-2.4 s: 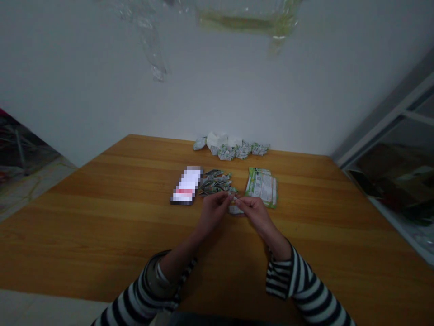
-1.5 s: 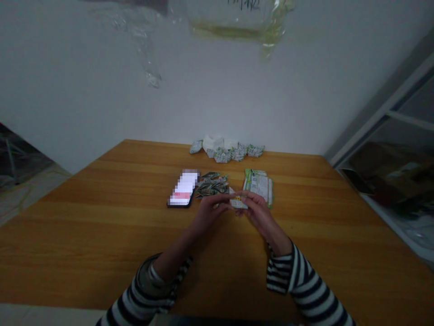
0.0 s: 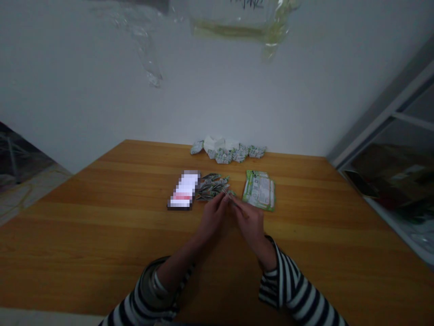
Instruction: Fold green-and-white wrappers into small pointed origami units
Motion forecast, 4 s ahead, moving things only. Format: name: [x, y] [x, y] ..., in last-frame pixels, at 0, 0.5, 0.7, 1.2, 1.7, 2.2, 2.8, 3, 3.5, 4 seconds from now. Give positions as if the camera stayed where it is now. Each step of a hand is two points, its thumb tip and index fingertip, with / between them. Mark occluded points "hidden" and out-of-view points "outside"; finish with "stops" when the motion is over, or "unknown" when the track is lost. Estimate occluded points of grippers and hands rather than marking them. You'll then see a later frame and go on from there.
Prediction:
left hand: [228, 198]/[232, 196] [230, 200]/[232, 189] [227, 202]/[233, 192] [234, 207]/[237, 191] [232, 208]/[235, 192] [227, 202]/[229, 190] [234, 210]/[231, 192] stops
right hand: [234, 208]/[230, 198] [230, 207]/[227, 198] [233, 203]/[229, 197] [238, 200]/[234, 211] [238, 200]/[235, 214] [238, 201]/[237, 191] [238, 210]/[235, 192] [239, 207]/[235, 193] [239, 211]/[235, 192] [236, 206]/[233, 200]

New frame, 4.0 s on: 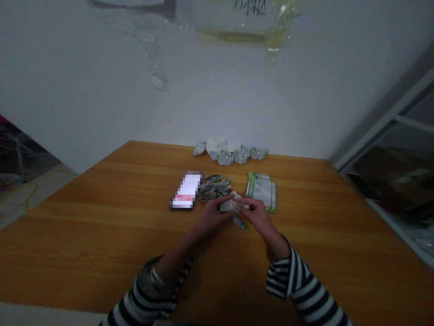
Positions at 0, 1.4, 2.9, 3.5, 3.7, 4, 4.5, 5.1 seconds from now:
green-and-white paper wrapper: [231, 204] [235, 203] [240, 219] [232, 212] [230, 202] [232, 208] [235, 205] [234, 201]
left hand: [238, 213]/[235, 196] [231, 206]/[233, 198] [239, 217]/[248, 210] [239, 213]/[242, 211] [228, 206]/[234, 204] [231, 206]/[238, 197] [232, 208]/[237, 197] [232, 203]/[228, 197]
right hand: [238, 207]/[235, 201] [240, 206]/[237, 200] [247, 206]/[237, 205] [237, 207]/[245, 185] [232, 210]/[234, 193] [240, 208]/[233, 201] [245, 207]/[239, 208] [240, 203]/[240, 200]

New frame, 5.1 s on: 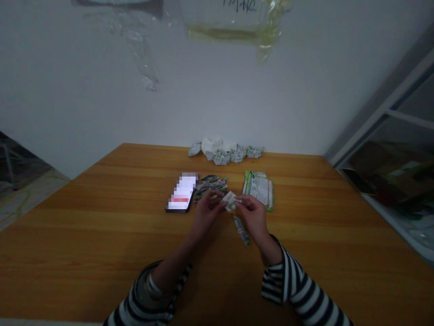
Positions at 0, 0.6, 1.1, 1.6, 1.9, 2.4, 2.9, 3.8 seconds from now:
green-and-white paper wrapper: [230, 201] [227, 202] [226, 200] [235, 209] [233, 213] [232, 207] [231, 206] [230, 212]
left hand: [228, 203]/[225, 197] [224, 200]/[223, 203] [225, 205]/[223, 203] [224, 199]/[227, 193] [227, 200]/[231, 209] [228, 201]/[228, 204] [226, 208]/[231, 200] [230, 205]/[232, 204]
right hand: [236, 203]/[236, 200] [230, 208]/[231, 201] [232, 207]/[230, 205] [245, 203]/[239, 205] [244, 207]/[236, 211] [236, 202]/[234, 199] stops

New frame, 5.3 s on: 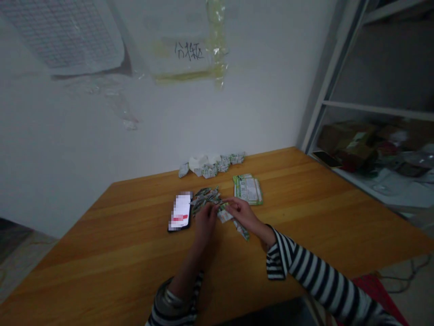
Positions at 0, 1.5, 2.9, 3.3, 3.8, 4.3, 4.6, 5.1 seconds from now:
green-and-white paper wrapper: [223, 213] [225, 202] [227, 207] [225, 210] [212, 199] [228, 202] [225, 207] [226, 205]
left hand: [218, 206]/[217, 214] [217, 211]/[221, 209] [223, 207]/[219, 207] [224, 208]/[220, 200] [211, 203]/[216, 203] [224, 206]/[224, 200] [226, 211]/[225, 204] [225, 210]/[226, 206]
right hand: [225, 208]/[223, 205] [232, 199]/[226, 194] [230, 202]/[231, 198] [227, 207]/[227, 202] [221, 219]/[213, 203] [233, 205]/[227, 202] [231, 206]/[225, 204] [231, 205]/[229, 205]

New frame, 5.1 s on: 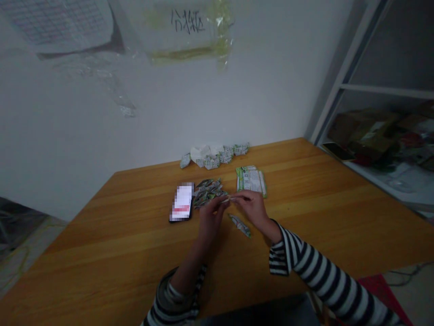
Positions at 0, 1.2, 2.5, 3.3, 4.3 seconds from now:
right hand: [233, 198]/[231, 198] [228, 200]/[227, 194] [231, 196]/[228, 202] [230, 208]/[222, 196] [225, 204]/[226, 201]

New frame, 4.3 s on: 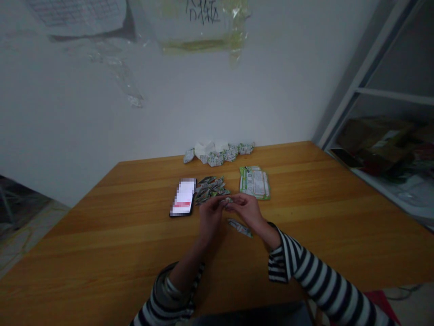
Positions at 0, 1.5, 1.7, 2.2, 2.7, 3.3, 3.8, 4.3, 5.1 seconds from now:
green-and-white paper wrapper: [227, 202] [229, 197] [233, 199] [232, 198] [236, 199] stops
left hand: [228, 202]/[229, 199] [225, 202]/[226, 192] [230, 204]/[230, 196] [227, 203]/[229, 194] [231, 205]/[234, 196] [231, 205]/[235, 196] [230, 205]/[235, 196] [231, 205]/[234, 196] [230, 207]/[238, 197]
right hand: [227, 203]/[228, 200] [236, 201]/[232, 196] [232, 201]/[233, 191] [231, 201]/[232, 194] [236, 201]/[233, 194] [234, 202]/[230, 193] [238, 198]/[231, 192] [237, 196]/[230, 189] [236, 196]/[231, 189]

